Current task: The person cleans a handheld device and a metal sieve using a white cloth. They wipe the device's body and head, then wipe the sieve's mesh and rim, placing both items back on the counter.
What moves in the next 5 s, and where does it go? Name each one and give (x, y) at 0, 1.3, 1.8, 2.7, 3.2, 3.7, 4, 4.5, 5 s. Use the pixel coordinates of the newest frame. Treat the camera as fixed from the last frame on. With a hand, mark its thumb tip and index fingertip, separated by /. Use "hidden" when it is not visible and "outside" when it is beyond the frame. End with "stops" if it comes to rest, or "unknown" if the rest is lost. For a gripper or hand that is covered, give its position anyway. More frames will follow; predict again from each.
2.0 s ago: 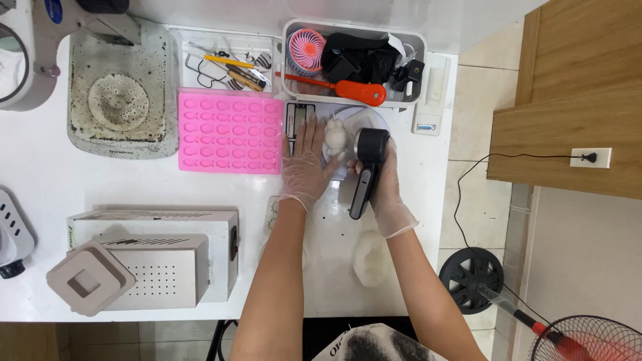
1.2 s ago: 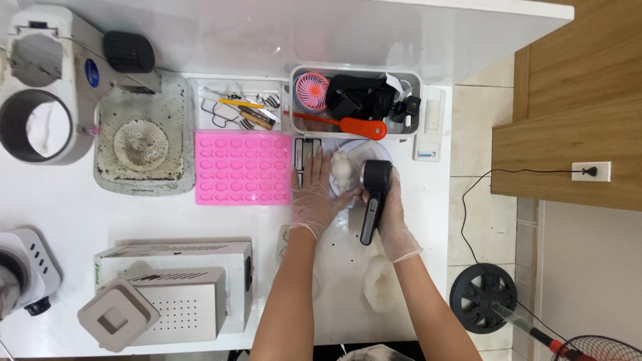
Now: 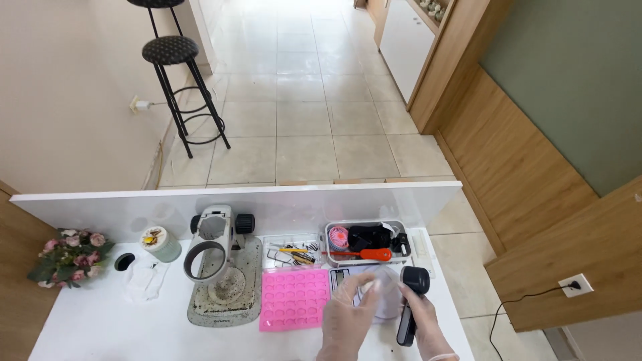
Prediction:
black handheld fan: (412, 298) (399, 305) (396, 305) (388, 305) (396, 291) (394, 290) (392, 293) (391, 294) (387, 297)
right hand: (402, 285)/(403, 295) (387, 309)/(389, 306) unknown

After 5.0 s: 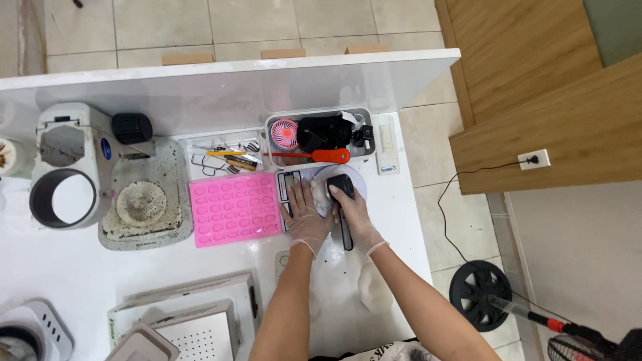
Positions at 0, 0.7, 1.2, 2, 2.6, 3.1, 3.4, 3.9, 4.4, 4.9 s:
black handheld fan: (342, 204) (409, 195) (388, 193) (331, 221) (358, 248) (365, 241) (354, 230) (367, 235) (381, 224) (363, 217)
right hand: (331, 188)/(333, 194) (391, 177)/(406, 185) (374, 188)/(391, 181) (324, 232)/(334, 203) (346, 249)/(352, 236) (355, 239)/(358, 236) (340, 240)/(352, 220) (360, 243)/(373, 225) (383, 226)/(377, 223) (358, 227)/(367, 211)

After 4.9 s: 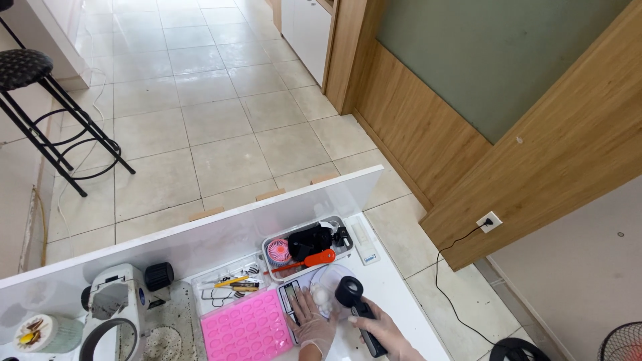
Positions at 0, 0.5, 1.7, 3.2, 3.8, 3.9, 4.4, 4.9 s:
black handheld fan: (358, 308) (351, 307) (351, 322) (367, 318) (365, 308) (363, 307) (360, 305) (365, 307)
small white molded wax piece: (320, 296) (320, 296) (320, 296) (320, 296) (316, 294) (316, 294) (313, 293) (306, 296)
left hand: (339, 305)/(303, 284) (340, 311)/(306, 289) (335, 312)/(304, 288) (330, 316)/(297, 294) (331, 306)/(307, 283) (328, 303)/(304, 283) (322, 299)/(299, 282) (317, 295)/(297, 284)
right hand: (355, 318)/(360, 302) (343, 323)/(348, 305) (357, 334)/(360, 312) (357, 312)/(359, 317) (355, 311)/(355, 309) (354, 309)/(354, 308) (350, 309)/(352, 309) (355, 309)/(357, 310)

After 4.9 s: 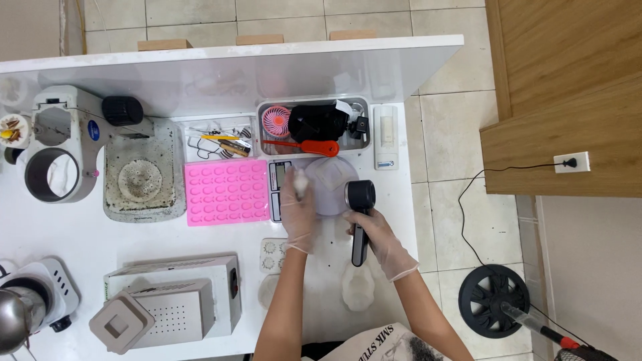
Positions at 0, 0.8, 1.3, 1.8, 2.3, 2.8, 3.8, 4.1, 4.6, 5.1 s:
black handheld fan: (360, 215) (345, 232) (317, 269) (293, 286) (302, 310) (259, 348) (244, 300) (242, 303) (242, 305) (246, 314)
small white molded wax piece: (300, 183) (285, 209) (241, 237) (208, 251) (199, 296) hidden hidden hidden hidden hidden
left hand: (312, 185)/(294, 167) (289, 203)/(291, 190) (250, 221)/(261, 202) (225, 233)/(234, 213) (233, 262)/(241, 241) (269, 260)/(301, 245) (261, 226)/(280, 214) (262, 224)/(281, 212) (261, 228)/(282, 218) (266, 227)/(285, 223)
right hand: (347, 214)/(351, 214) (329, 240)/(333, 236) (298, 275)/(305, 271) (272, 291)/(282, 286) (283, 308)/(288, 309) (273, 347)/(260, 343) (254, 296)/(247, 299) (254, 298)/(246, 301) (252, 300)/(245, 303) (260, 310)/(252, 312)

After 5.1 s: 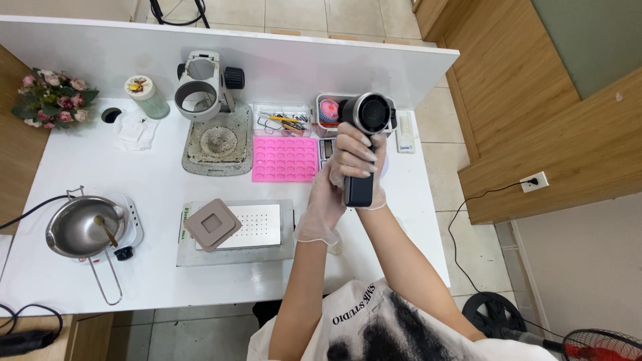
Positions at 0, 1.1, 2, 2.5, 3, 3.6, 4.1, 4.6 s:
black handheld fan: (364, 143) (354, 160) (343, 176) (355, 176) (349, 181) (355, 176) (322, 175) (242, 188)
small white molded wax piece: hidden (327, 165) (324, 173) (336, 166) (321, 191) (322, 193) (295, 176) (231, 167)
left hand: (329, 159)/(344, 155) (312, 155)/(321, 147) (315, 165)/(331, 159) (324, 166)/(343, 158) (309, 184)/(318, 176) (306, 184)/(313, 178) (273, 170)/(290, 160) (211, 163)/(245, 160)
right hand: (377, 135)/(368, 142) (344, 179)/(353, 163) (344, 193)/(354, 174) (355, 189)/(369, 175) (349, 198)/(346, 174) (353, 196)/(346, 175) (316, 198)/(319, 176) (248, 212)/(239, 178)

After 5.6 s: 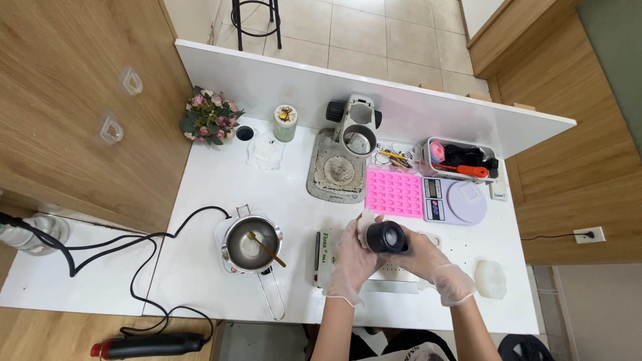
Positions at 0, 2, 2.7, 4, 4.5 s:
black handheld fan: (387, 238) (413, 246) (396, 243) (400, 243) (403, 244)
left hand: (357, 218)/(373, 213) outside (345, 211)/(354, 202) (361, 212)/(363, 201) (362, 213)/(366, 201)
right hand: (386, 261)/(386, 231) (406, 239)/(395, 249) (389, 245)/(383, 248) (392, 239)/(385, 246) (395, 240)/(388, 248)

